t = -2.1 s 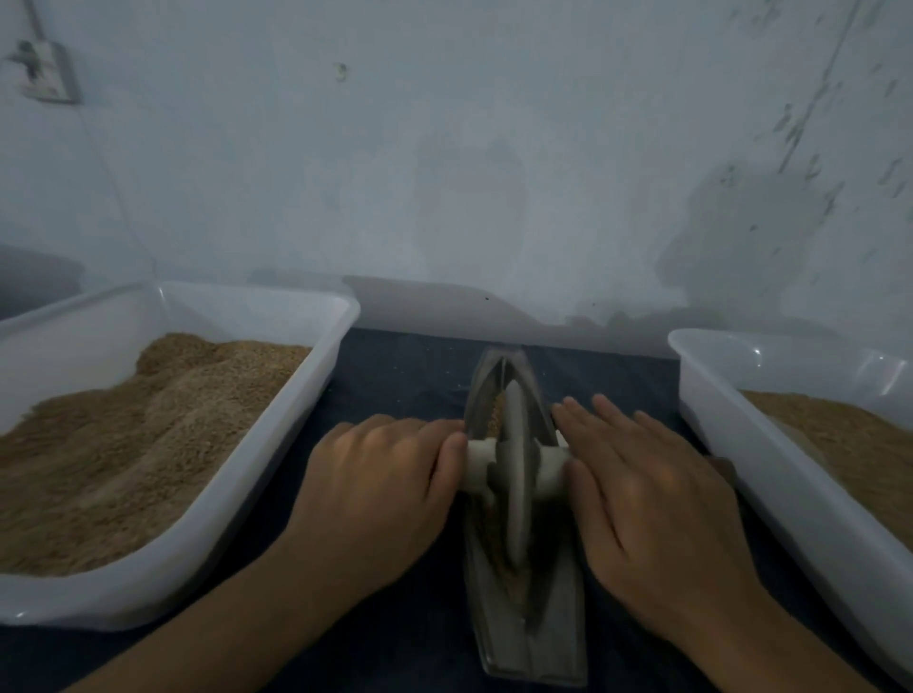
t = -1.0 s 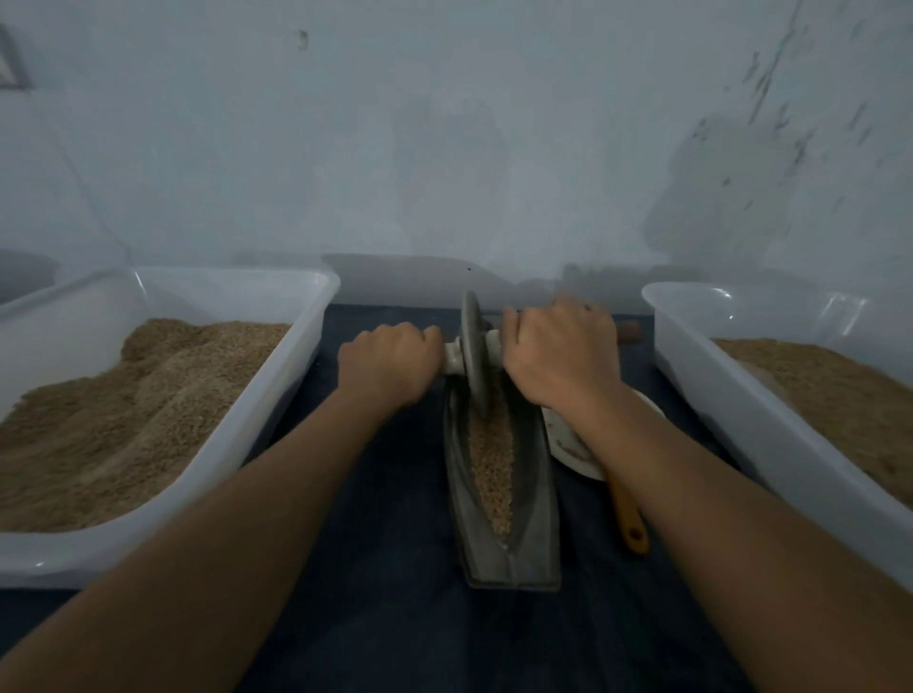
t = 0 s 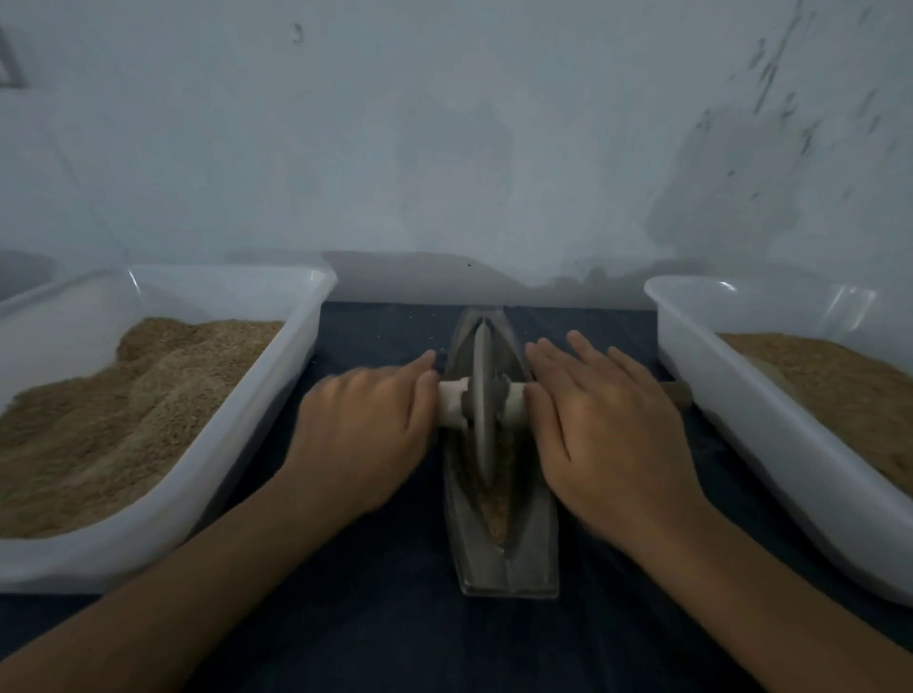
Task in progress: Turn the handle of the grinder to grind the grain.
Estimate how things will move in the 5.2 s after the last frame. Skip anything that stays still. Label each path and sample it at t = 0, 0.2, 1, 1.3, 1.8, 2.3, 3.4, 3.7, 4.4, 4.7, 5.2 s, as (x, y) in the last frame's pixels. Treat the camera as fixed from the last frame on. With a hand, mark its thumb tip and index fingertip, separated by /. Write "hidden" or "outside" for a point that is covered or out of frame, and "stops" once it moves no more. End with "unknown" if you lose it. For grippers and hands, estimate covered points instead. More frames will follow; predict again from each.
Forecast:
metal grinding wheel with white-wrapped handles: (485, 403) (488, 415) (505, 415) (497, 352) (495, 399) (490, 396) (490, 390) (494, 360) (491, 350) (495, 421) (501, 363)
left hand: (427, 374)/(432, 363) (426, 391)/(425, 370) (440, 379)/(444, 349) (428, 330)/(418, 346) (430, 372)/(433, 345) (428, 378)/(431, 354) (436, 378)/(422, 350) (427, 340)/(417, 347) (424, 331)/(420, 343) (428, 401)/(414, 360) (434, 330)/(423, 354)
right hand: (543, 381)/(536, 354) (547, 391)/(532, 356) (562, 406)/(551, 365) (549, 320)/(545, 370) (551, 380)/(538, 354) (548, 379)/(537, 355) (547, 370)/(526, 347) (544, 332)/(529, 337) (536, 317)/(534, 358) (554, 396)/(537, 366) (547, 330)/(549, 378)

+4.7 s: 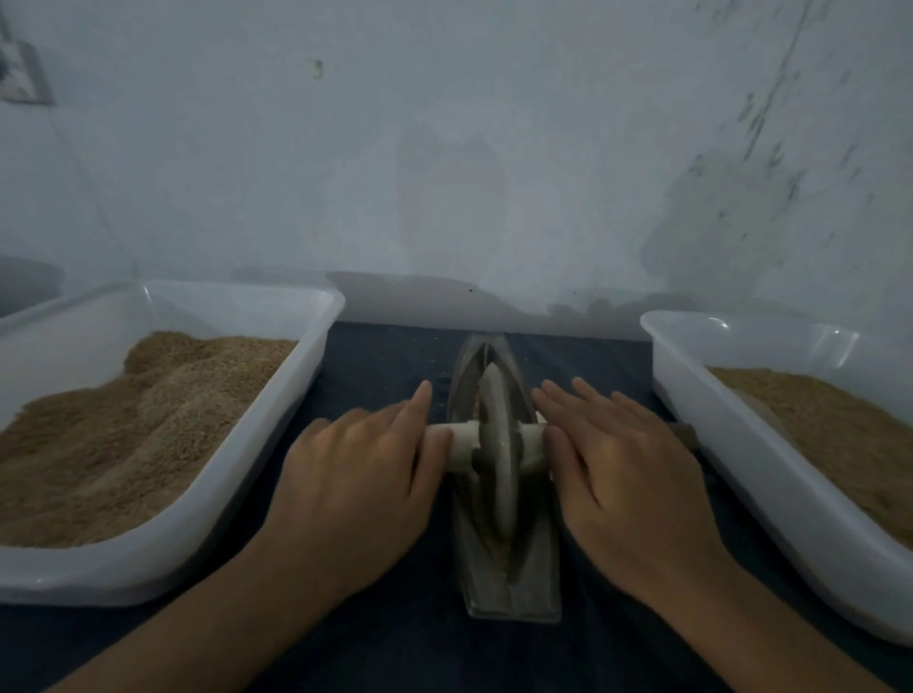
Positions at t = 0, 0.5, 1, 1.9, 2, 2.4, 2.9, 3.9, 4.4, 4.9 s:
metal grinding wheel with white-wrapped handles: (498, 447) (504, 391) (497, 408) (494, 380) (495, 376) (497, 446) (490, 390) (501, 436) (489, 383) (498, 428)
left hand: (435, 426)/(422, 385) (440, 357)/(429, 378) (439, 381)/(431, 391) (436, 351)/(426, 369) (436, 351)/(427, 370) (434, 430)/(428, 388) (439, 366)/(427, 376) (444, 417)/(437, 371) (431, 361)/(418, 377) (444, 405)/(433, 359)
right hand: (555, 425)/(539, 395) (548, 361)/(549, 407) (546, 389)/(534, 399) (539, 350)/(543, 393) (539, 343)/(548, 394) (563, 445)/(554, 403) (541, 355)/(548, 406) (561, 431)/(553, 398) (543, 358)/(540, 401) (556, 419)/(549, 386)

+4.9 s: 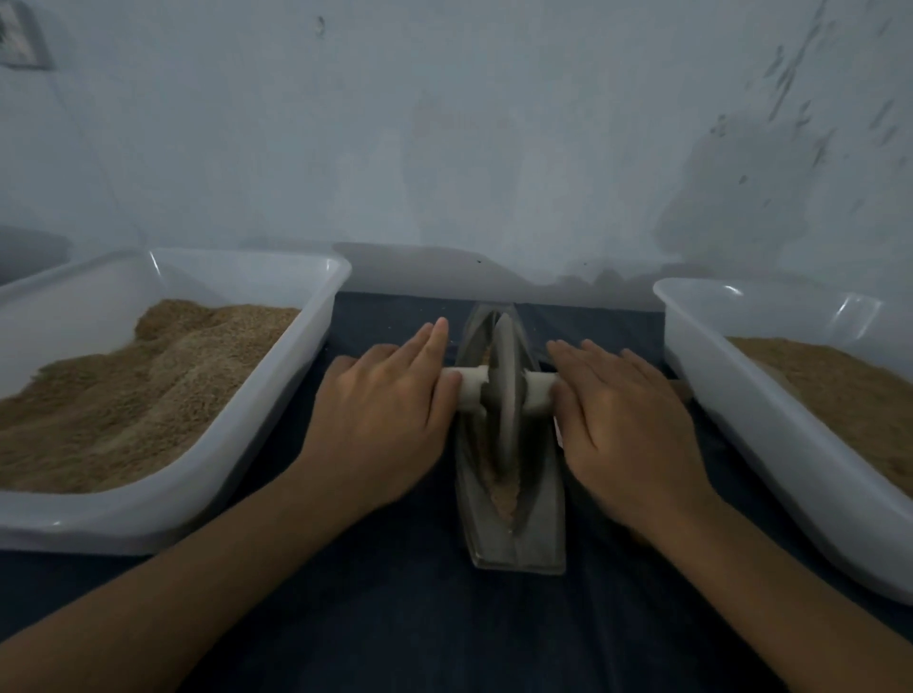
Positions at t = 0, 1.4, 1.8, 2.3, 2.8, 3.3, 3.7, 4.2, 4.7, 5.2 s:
metal grinding wheel with white-wrapped handles: (505, 391) (507, 406) (508, 340) (503, 402) (502, 366) (492, 349) (502, 395) (506, 347) (505, 385) (508, 385)
left hand: (451, 367)/(439, 323) (438, 387)/(413, 351) (438, 300)/(431, 326) (432, 411)/(418, 400) (426, 353)/(426, 354) (424, 330)/(424, 334) (448, 380)/(424, 387) (452, 301)/(426, 332) (442, 352)/(419, 384) (439, 347)/(420, 381)
right hand: (564, 382)/(557, 351) (575, 391)/(559, 372) (557, 310)/(562, 342) (560, 367)/(580, 407) (564, 333)/(572, 363) (546, 301)/(563, 341) (564, 355)/(578, 402) (569, 330)/(573, 345) (565, 355)/(578, 401) (569, 359)/(580, 400)

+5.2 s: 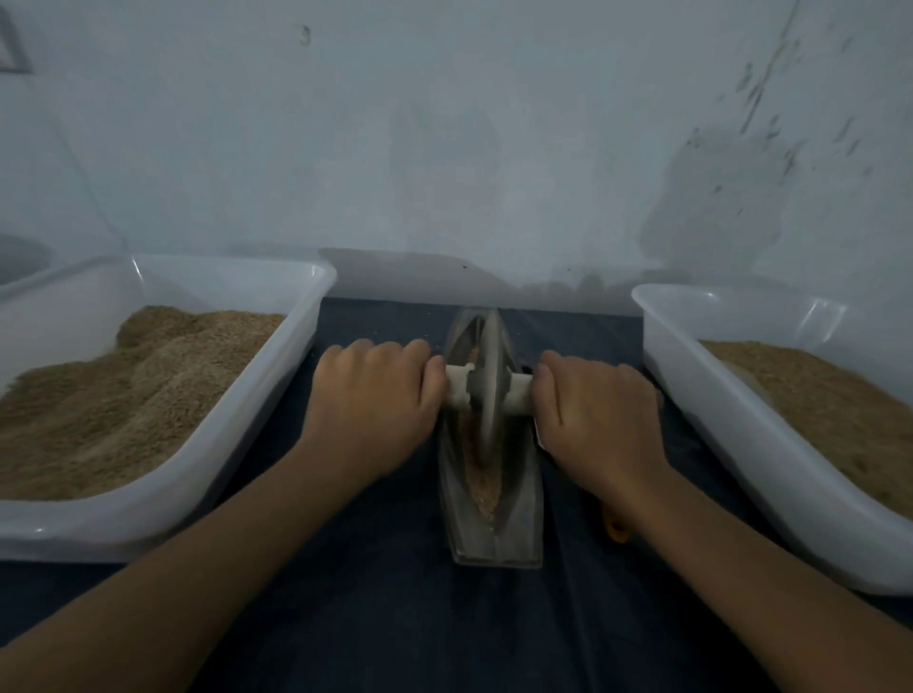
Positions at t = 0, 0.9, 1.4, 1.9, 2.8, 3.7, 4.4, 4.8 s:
metal grinding wheel with white-wrapped handles: (491, 389) (496, 406) (477, 345) (487, 401) (482, 397) (491, 411) (483, 377) (488, 400)
left hand: (423, 352)/(405, 386) (423, 371)/(400, 400) (426, 318)/(404, 338) (421, 372)/(395, 408) (414, 374)/(395, 407) (424, 376)/(399, 407) (414, 361)/(410, 371) (424, 375)/(402, 399)
right hand: (550, 364)/(560, 403) (561, 386)/(568, 418) (516, 302)/(543, 337) (547, 370)/(559, 408) (547, 363)/(562, 405) (556, 382)/(566, 424) (542, 338)/(558, 388) (553, 362)/(558, 407)

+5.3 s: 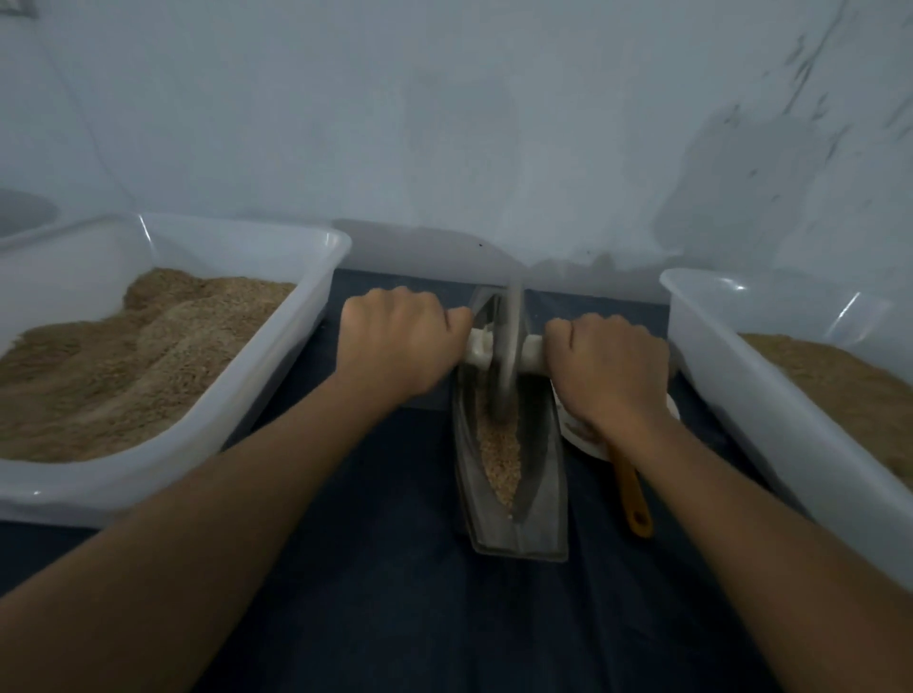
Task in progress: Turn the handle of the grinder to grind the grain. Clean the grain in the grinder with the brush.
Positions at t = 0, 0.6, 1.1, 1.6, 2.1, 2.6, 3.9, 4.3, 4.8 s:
metal grinding wheel with white-wrapped handles: (506, 350) (506, 345) (505, 378) (503, 347) (489, 335) (463, 310) (446, 296) (437, 293) (434, 293)
orange-handled brush: (628, 483) (628, 483) (628, 483) (628, 483) (628, 483) (617, 436) (534, 336) (524, 310) (539, 287)
left hand: (427, 322)/(433, 329) (431, 319)/(427, 324) (426, 350)/(409, 381) (417, 307)/(414, 335) (421, 310)/(409, 368) (396, 305)/(399, 355) (395, 321)/(406, 339) (389, 337)/(389, 341) (400, 343)/(387, 344)
right hand: (571, 317)/(581, 368) (563, 314)/(578, 345) (577, 346)/(586, 394) (556, 307)/(572, 345) (635, 339)/(627, 348) (650, 519)/(624, 497) (556, 285)/(561, 318) (543, 281)/(542, 300) (568, 246)/(566, 270)

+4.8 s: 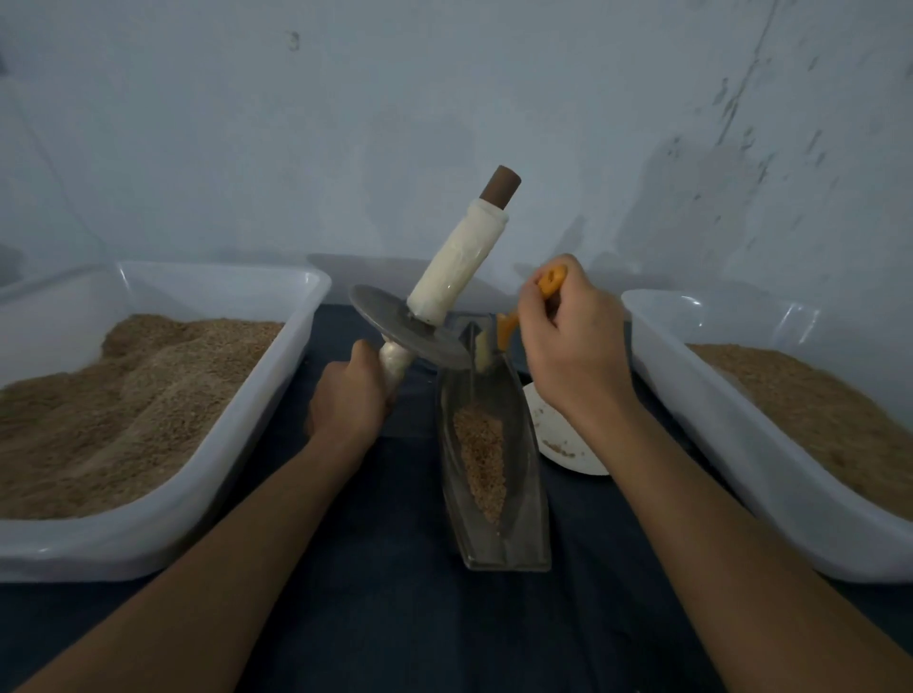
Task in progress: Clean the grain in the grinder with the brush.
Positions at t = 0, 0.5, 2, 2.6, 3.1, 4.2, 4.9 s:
metal grinding wheel with white-wrapped handles: (412, 326) (409, 323) (424, 333) (430, 334) (432, 336) (426, 332) (465, 382)
orange-handled brush: (509, 321) (510, 365) (513, 386) (506, 395) (501, 393) (602, 330) (575, 460)
left hand: (382, 375)/(370, 377) (365, 344)/(386, 375) (375, 377)/(367, 373) (370, 348)/(386, 385) (374, 347)/(391, 384) (369, 349)/(371, 381) (400, 354)/(384, 407)
right hand: (533, 281)/(532, 303) (527, 307)/(540, 336) (531, 309)/(548, 348) (520, 308)/(535, 351) (514, 307)/(527, 354) (634, 294)/(627, 321) (612, 499)/(569, 490)

